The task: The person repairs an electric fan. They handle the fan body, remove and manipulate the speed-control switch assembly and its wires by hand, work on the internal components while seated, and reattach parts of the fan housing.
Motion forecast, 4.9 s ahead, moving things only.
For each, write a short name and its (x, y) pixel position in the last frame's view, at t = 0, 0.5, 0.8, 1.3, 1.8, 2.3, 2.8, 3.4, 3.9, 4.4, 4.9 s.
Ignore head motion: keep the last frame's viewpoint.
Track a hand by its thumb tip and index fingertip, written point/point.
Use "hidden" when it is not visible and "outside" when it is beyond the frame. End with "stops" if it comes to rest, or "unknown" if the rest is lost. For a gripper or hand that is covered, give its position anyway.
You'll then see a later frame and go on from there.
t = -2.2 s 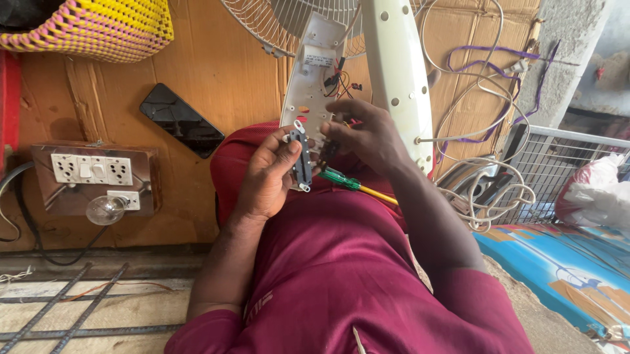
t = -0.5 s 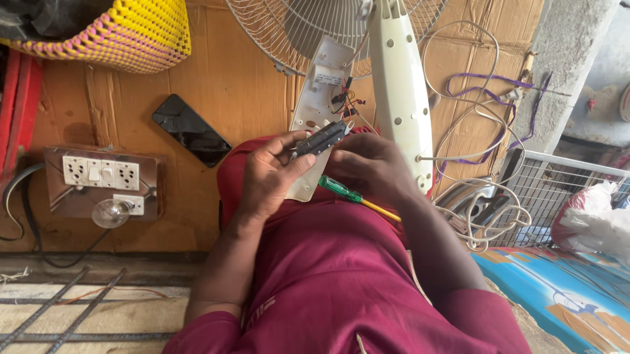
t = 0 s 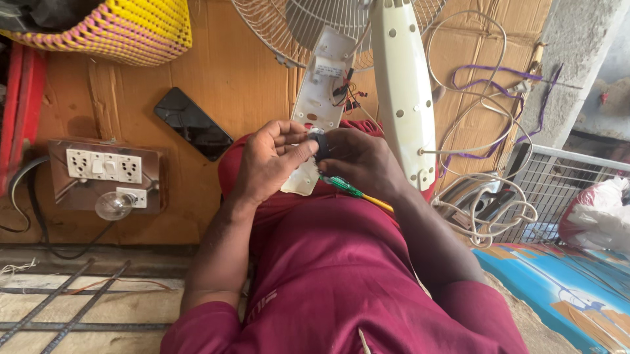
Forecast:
black speed switch with white push buttons: (318, 146) (324, 135) (324, 130) (322, 131) (320, 130) (319, 131) (319, 131) (316, 131) (313, 131) (309, 130) (307, 130)
left hand: (311, 146)/(304, 130) (286, 132)/(281, 121) (296, 139)/(297, 128) (297, 135)/(305, 129) (315, 157)/(311, 136) (309, 171)/(309, 139) (312, 164)/(309, 137) (313, 164)/(311, 140) (299, 165)/(296, 143) (291, 164)/(289, 134) (294, 170)/(289, 136)
right hand: (324, 166)/(323, 141) (323, 141)/(339, 121) (323, 139)/(344, 114) (322, 138)/(342, 116) (319, 139)/(339, 116) (318, 140)/(335, 118) (318, 139)/(335, 118) (329, 138)/(340, 122) (349, 145)/(353, 122) (339, 128)/(341, 109) (367, 161)/(364, 148)

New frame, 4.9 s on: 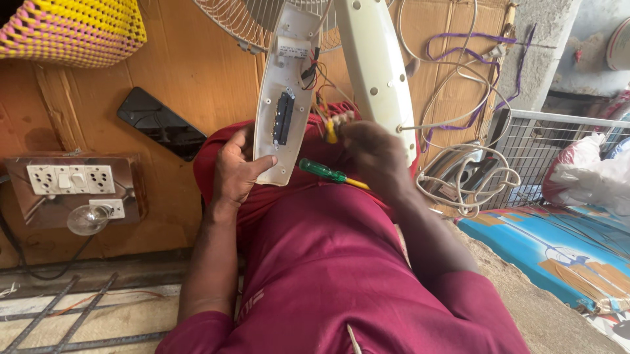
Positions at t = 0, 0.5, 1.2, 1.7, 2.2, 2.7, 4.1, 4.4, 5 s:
old black switch with coloured wires: (340, 126) (324, 151) (293, 160) (299, 155) (311, 105) (313, 92) (311, 94) (310, 101) (313, 100)
white plastic fan switch cover panel: (286, 94) (295, 78) stops
thin pale switch lead wire: hidden hidden hidden hidden hidden (337, 109) (331, 112) (333, 121) (324, 113)
left hand: (274, 160)/(265, 126) (318, 167)/(310, 124) (299, 171)/(285, 149) (311, 170)/(302, 139) (313, 120)/(313, 82) (320, 103)/(323, 74) (316, 104)/(318, 79) (319, 109)/(319, 83) (317, 109)/(318, 86)
right hand: (348, 143)/(343, 130) (377, 134)/(372, 115) (354, 144)/(346, 125) (333, 133)/(318, 114) (335, 126)/(332, 102) (345, 114)/(343, 98) (333, 122)/(329, 112) (342, 108)/(330, 114) (329, 117)/(330, 118)

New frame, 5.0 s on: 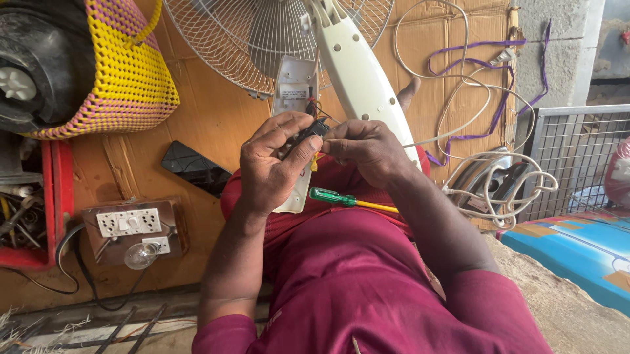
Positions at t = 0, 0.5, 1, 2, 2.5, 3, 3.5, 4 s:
old black switch with coloured wires: (308, 134) (306, 130) (303, 143) (269, 136) (273, 146) (272, 140) (303, 140) (310, 136)
left hand: (313, 141)/(311, 121) (313, 137)/(308, 117) (314, 150)/(309, 126) (279, 136)/(276, 120) (278, 151)/(278, 130) (279, 139)/(277, 124) (312, 146)/(311, 130) (318, 140)/(316, 125)
right hand: (331, 145)/(333, 146) (329, 147)/(331, 143) (335, 152)/(327, 151) (291, 148)/(294, 143) (291, 158)/(293, 153) (294, 148)/(297, 146) (323, 146)/(321, 149) (333, 148)/(332, 146)

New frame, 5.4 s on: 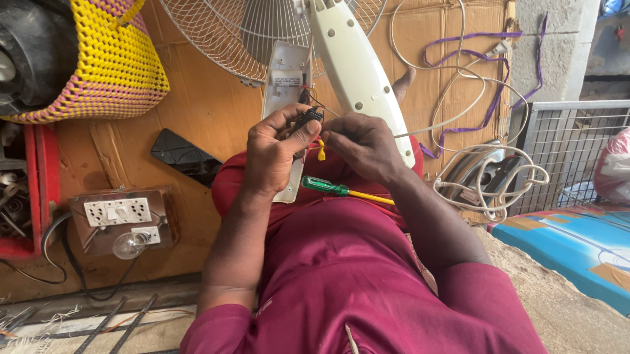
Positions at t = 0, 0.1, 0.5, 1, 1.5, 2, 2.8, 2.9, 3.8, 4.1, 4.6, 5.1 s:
old black switch with coloured wires: (305, 120) (307, 123) (297, 112) (325, 140) (329, 126) hidden hidden hidden hidden hidden hidden hidden
thin pale switch lead wire: (328, 112) (327, 110) (330, 112) (366, 113) (360, 133) (343, 121) (333, 114) (333, 114) (349, 127) (337, 114) (340, 122) (343, 117)
left hand: (314, 125)/(312, 110) (314, 127)/(313, 112) (311, 114)/(308, 100) (333, 140)/(333, 125) (335, 146)/(323, 115) (349, 133)/(348, 124) (346, 132)/(346, 127) (347, 131)/(344, 125) (348, 137)/(349, 132) (352, 137)/(349, 128) (345, 133)/(351, 125) (345, 133)/(349, 124)
right hand: (328, 136)/(325, 132) (329, 133)/(327, 129) (338, 133)/(333, 132) (388, 114)/(382, 105) (372, 133)/(370, 128) (363, 126)/(378, 124) (338, 139)/(346, 131) (339, 139)/(348, 132) (339, 144)/(363, 135) (394, 114)/(402, 98) (344, 138)/(353, 127) (333, 141)/(354, 128)

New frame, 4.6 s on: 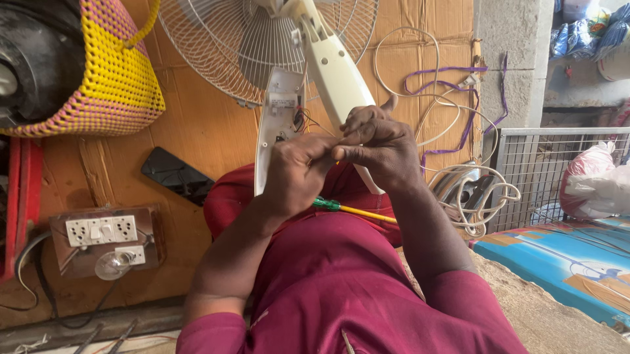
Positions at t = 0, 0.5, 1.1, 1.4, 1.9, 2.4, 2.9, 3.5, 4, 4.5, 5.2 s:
black speed switch with white push buttons: (283, 150) (283, 150) (283, 150) (283, 150) (283, 150) (278, 149) (253, 148) (266, 137) (267, 137) (269, 138) (272, 142)
thin pale switch lead wire: (335, 141) (339, 136) (330, 132) (350, 129) (363, 127) (362, 127) (347, 141) (305, 169) (298, 171) stops
left hand: (340, 151)/(345, 143) (342, 150)/(345, 142) (330, 141)/(327, 133) (277, 158)/(260, 144) (287, 173)/(264, 155) (287, 166)/(279, 160) (272, 165)/(265, 156) (293, 170)/(279, 145) (293, 173)/(281, 145) (292, 175)/(282, 146) (299, 182)/(279, 137)
right hand: (338, 156)/(347, 146) (330, 157)/(349, 146) (327, 153)/(321, 142) (347, 138)/(341, 136) (364, 126)/(359, 122) (367, 126)/(362, 123) (343, 153)/(340, 150) (319, 179)/(316, 174) (313, 182)/(311, 176) stops

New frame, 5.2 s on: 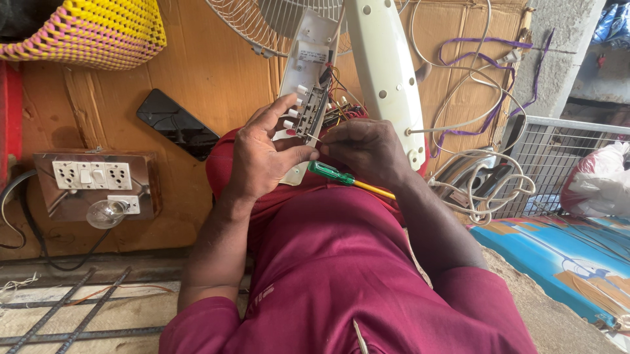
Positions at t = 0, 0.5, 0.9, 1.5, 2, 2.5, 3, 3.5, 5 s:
black speed switch with white push buttons: (309, 112) (313, 116) (311, 117) (306, 113) (309, 105) (308, 104) (317, 101) (308, 96) (331, 109)
left hand: (313, 151)/(297, 98) (317, 155)/(304, 105) (319, 152)/(302, 103) (312, 119)/(303, 94) (322, 124)/(304, 94) (316, 119)/(301, 90) (321, 123)/(312, 91) (314, 110)/(304, 81) (326, 131)/(323, 101)
right hand: (326, 150)/(324, 140) (318, 147)/(309, 128) (315, 146)/(315, 136) (323, 139)/(323, 136) (323, 132)/(326, 129) (322, 131)/(327, 133) (327, 126)/(330, 132) (333, 128)/(330, 118) (336, 135)/(336, 138)

